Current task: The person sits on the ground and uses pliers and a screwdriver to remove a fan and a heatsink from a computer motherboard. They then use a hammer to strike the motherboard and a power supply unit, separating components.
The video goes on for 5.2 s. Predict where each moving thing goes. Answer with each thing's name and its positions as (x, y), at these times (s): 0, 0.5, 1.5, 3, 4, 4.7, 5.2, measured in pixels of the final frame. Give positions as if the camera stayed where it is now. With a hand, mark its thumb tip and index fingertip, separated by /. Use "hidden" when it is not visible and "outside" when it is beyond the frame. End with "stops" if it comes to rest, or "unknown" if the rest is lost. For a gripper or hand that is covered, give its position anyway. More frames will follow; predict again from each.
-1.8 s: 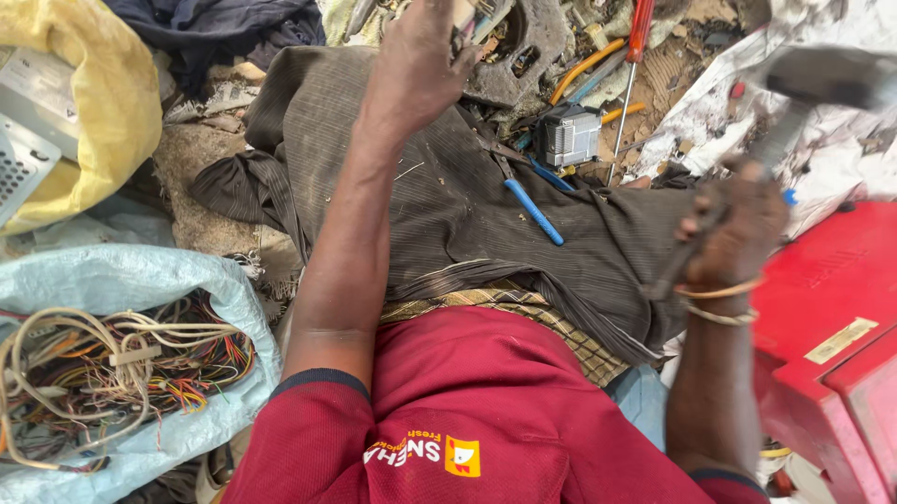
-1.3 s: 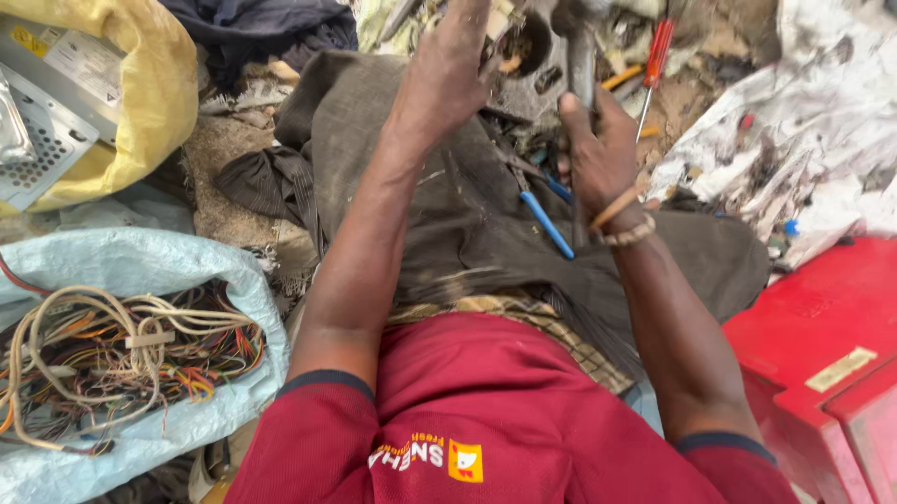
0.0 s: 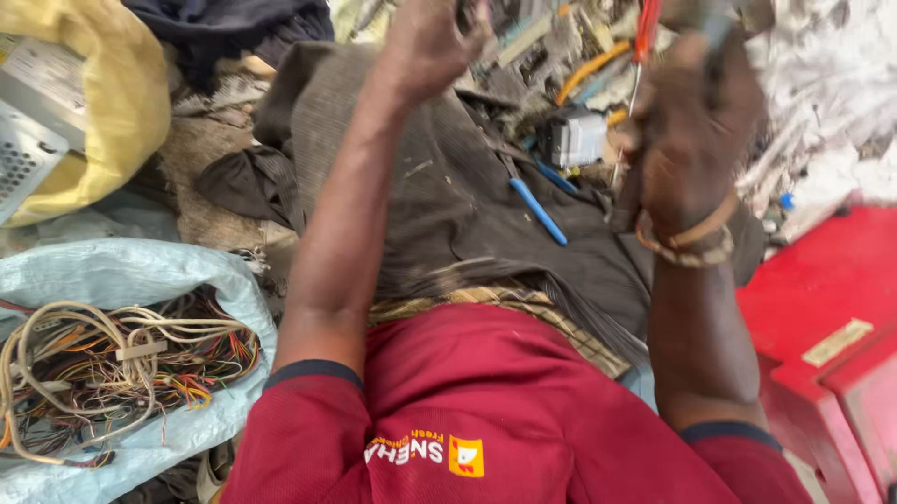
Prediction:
steel sledge hammer: (712, 49) (630, 62) (723, 111) stops
blue computer motherboard: hidden (519, 26) (512, 29) outside outside outside (497, 5)
right hand: (674, 64)/(657, 61) (623, 101)/(610, 109) (621, 25)/(640, 10) (486, 10)/outside outside (609, 153)/(608, 141) (559, 22)/(578, 32)

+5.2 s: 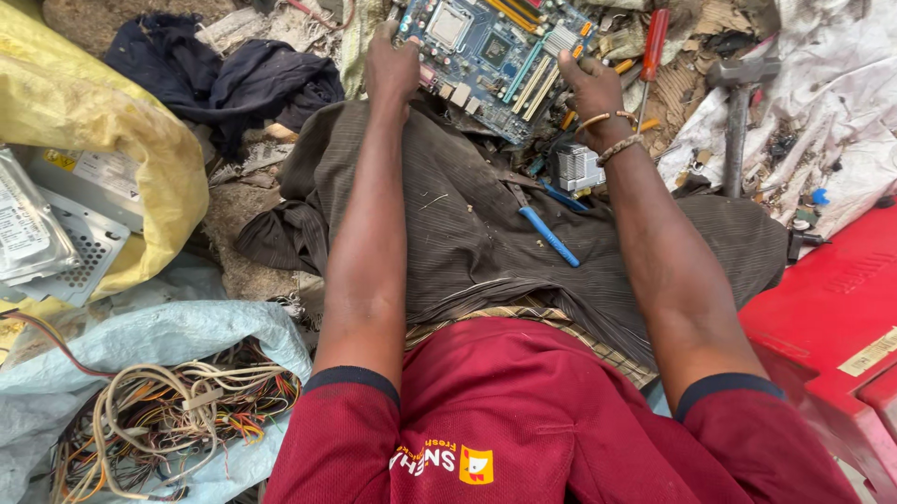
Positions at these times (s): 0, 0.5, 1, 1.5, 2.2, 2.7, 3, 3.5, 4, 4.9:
blue computer motherboard: (493, 49) (572, 69) (579, 114) (583, 127) (593, 140) (595, 136) (597, 141) (602, 152) (589, 128) (537, 49)
left hand: (416, 46)/(392, 22) (465, 68)/(458, 27) (458, 89)/(466, 52) (452, 104)/(462, 62) (462, 124)/(476, 72) (462, 102)/(474, 74) (462, 108)/(476, 83) (469, 123)/(482, 96) (479, 116)/(483, 75) (474, 69)/(434, 7)
right hand: (556, 54)/(578, 57) (629, 108)/(673, 67) (652, 146)/(688, 112) (691, 160)/(706, 116) (686, 153)/(693, 127) (698, 152)/(695, 130) (707, 158)/(716, 128) (706, 164)/(692, 137) (679, 148)/(675, 120) (622, 61)/(618, 44)

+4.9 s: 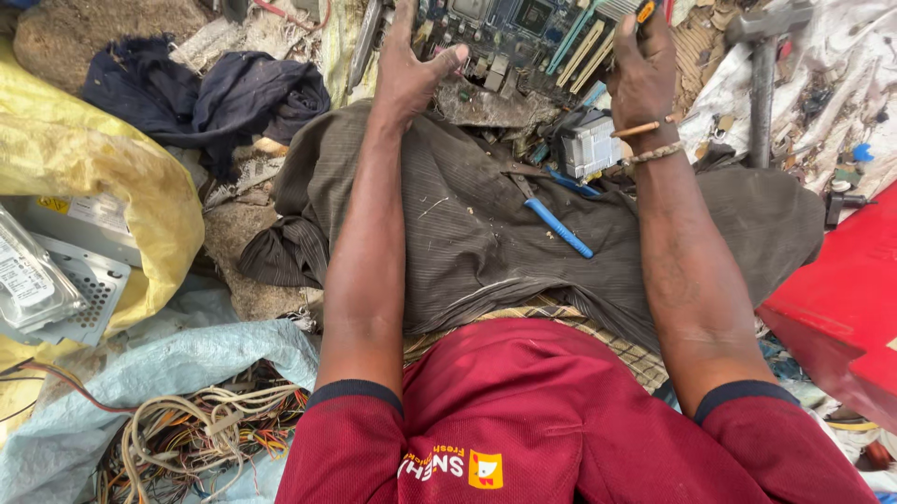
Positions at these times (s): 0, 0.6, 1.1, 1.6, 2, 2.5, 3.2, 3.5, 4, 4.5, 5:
blue computer motherboard: (533, 25) (591, 184) hidden hidden hidden hidden hidden hidden hidden hidden hidden
black cooling fan: (563, 143) (563, 143) (563, 143) (563, 143) (563, 143) (563, 143) (594, 106) (483, 72) (477, 66) (487, 58) (477, 66)
finned aluminium heatsink: (591, 146) (591, 146) (591, 146) (591, 146) (591, 146) (591, 146) (634, 106) (519, 71) (515, 66) (520, 55) (503, 68)
blue-handled pliers: (548, 199) (548, 199) (548, 199) (548, 199) (548, 199) (548, 199) (548, 199) (548, 199) (548, 199) (549, 195) (707, 160)
left hand: (467, 53)/outside (406, 14)/outside (403, 12)/(414, 4) (410, 16)/(428, 7) (406, 11)/(425, 3) (372, 3)/outside (462, 49)/(455, 29) (506, 115)/(476, 28) (499, 99)/(458, 26) (522, 86)/(468, 25) (516, 85)/(467, 32)
right hand: (630, 27)/(625, 7) (703, 172)/(690, 194) outside (614, 178)/(592, 164) (594, 172)/(572, 163) (583, 161)/(586, 153) (607, 130)/(655, 70) (526, 64)/(537, 29) (725, 120)/(779, 96) (582, 209)/(588, 184) (699, 155)/(709, 138)

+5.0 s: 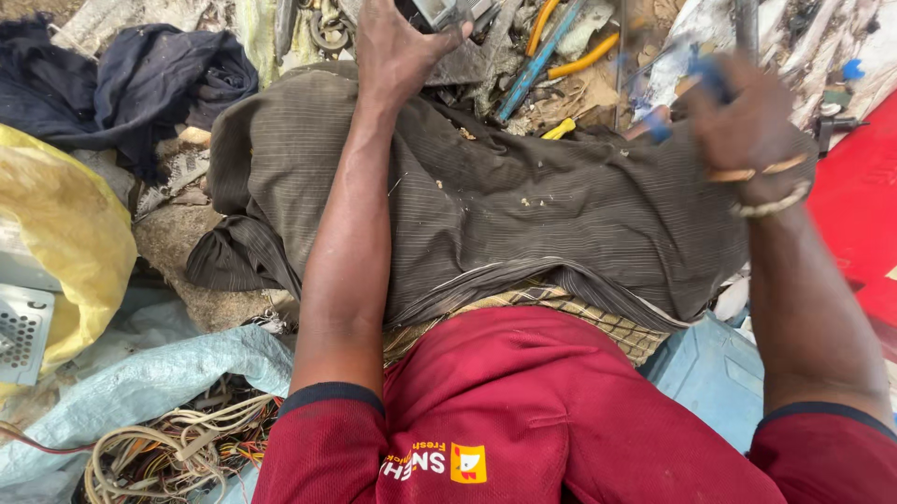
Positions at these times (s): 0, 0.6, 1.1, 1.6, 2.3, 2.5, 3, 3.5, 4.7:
steel sledge hammer: (746, 21) (746, 21) (746, 21) (746, 21) outside outside outside (605, 39) (620, 110)
black cooling fan: (418, 11) (419, 8) (419, 16) (431, 21) (440, 36) (440, 36) (440, 36) (440, 36) (480, 36)
finned aluminium heatsink: (446, 10) (447, 6) (441, 15) (462, 19) (468, 25) (468, 25) (468, 25) (468, 25) (514, 24)
blue-handled pliers: (687, 91) hidden hidden hidden outside stops
dark flat metal chisel: hidden hidden (465, 104) (540, 64) outside stops
left hand: (468, 31)/outside (468, 32)/outside (465, 29)/outside (472, 39)/outside (490, 140)/(445, 82) (472, 327)/(468, 304) (430, 312)/(427, 292) (442, 82)/(399, 49) (496, 53)/outside
right hand: (678, 89)/(687, 67) (480, 116)/(475, 92) (500, 118)/(500, 88) unknown

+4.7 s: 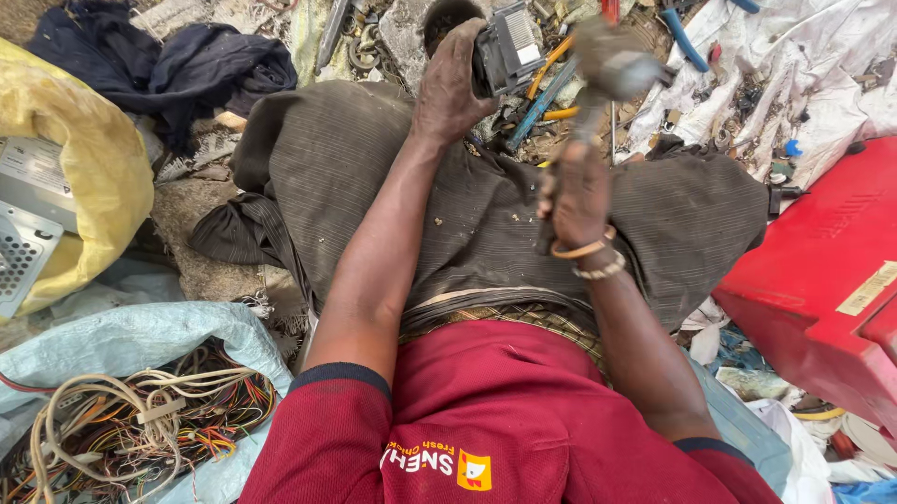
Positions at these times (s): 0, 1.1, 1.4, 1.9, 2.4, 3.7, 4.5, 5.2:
steel sledge hammer: (600, 98) (613, 99) (623, 66) (604, 108) (596, 115) (610, 123) (593, 128) (593, 128)
black cooling fan: (491, 59) (500, 51) (496, 50) (496, 49) (517, 54) (537, 87) (594, 135) (417, 89)
finned aluminium heatsink: (520, 42) (522, 34) (519, 30) (518, 26) (543, 69) hidden (532, 93) (532, 93)
left hand: (498, 95)/(479, 24) outside/(504, 7) outside/(498, 3) (503, 9)/outside (542, 103)/(496, 10) (513, 87)/(504, 56) (476, 121)/(473, 123) (423, 128)/(412, 112)
right hand: (581, 145)/(557, 161) (584, 160)/(561, 180) (599, 136)/(576, 163) (593, 154)/(566, 178) (586, 154)/(562, 179) (600, 142)/(632, 123) (620, 146)/(630, 116) (570, 148)/(548, 124)

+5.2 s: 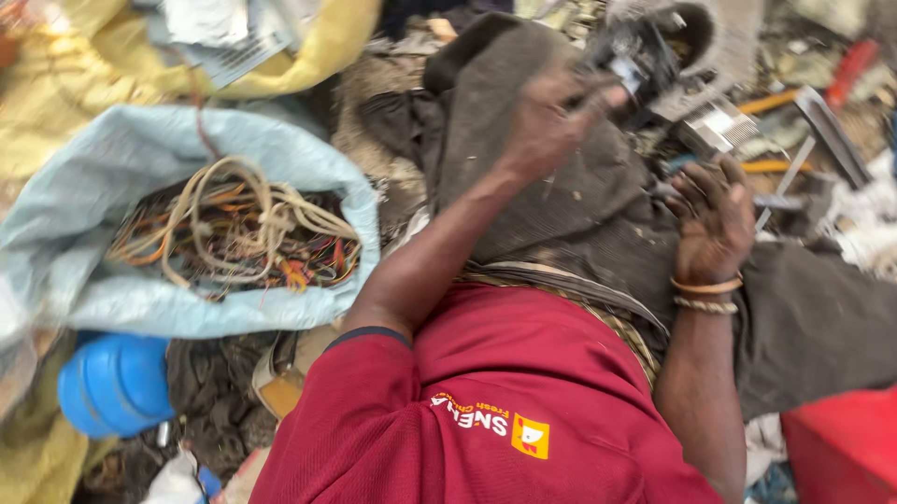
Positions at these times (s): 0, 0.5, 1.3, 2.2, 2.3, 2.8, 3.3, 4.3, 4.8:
black cooling fan: (631, 63) hidden hidden outside stops
finned aluminium heatsink: (720, 130) (720, 130) (720, 130) (753, 144) (728, 144) (734, 39) hidden hidden hidden
left hand: (613, 102)/(607, 86) (248, 5)/outside (409, 23)/(419, 20) (687, 102)/(683, 101) (673, 79)/(671, 79) (562, 8)/outside (583, 7)/outside outside outside
right hand: (739, 189)/(725, 161) (708, 186)/(693, 167) (696, 188)/(706, 179) (803, 176)/(759, 142) (773, 160)/(751, 128) (694, 51)/(710, 29) outside (714, 93)/(742, 81) unknown

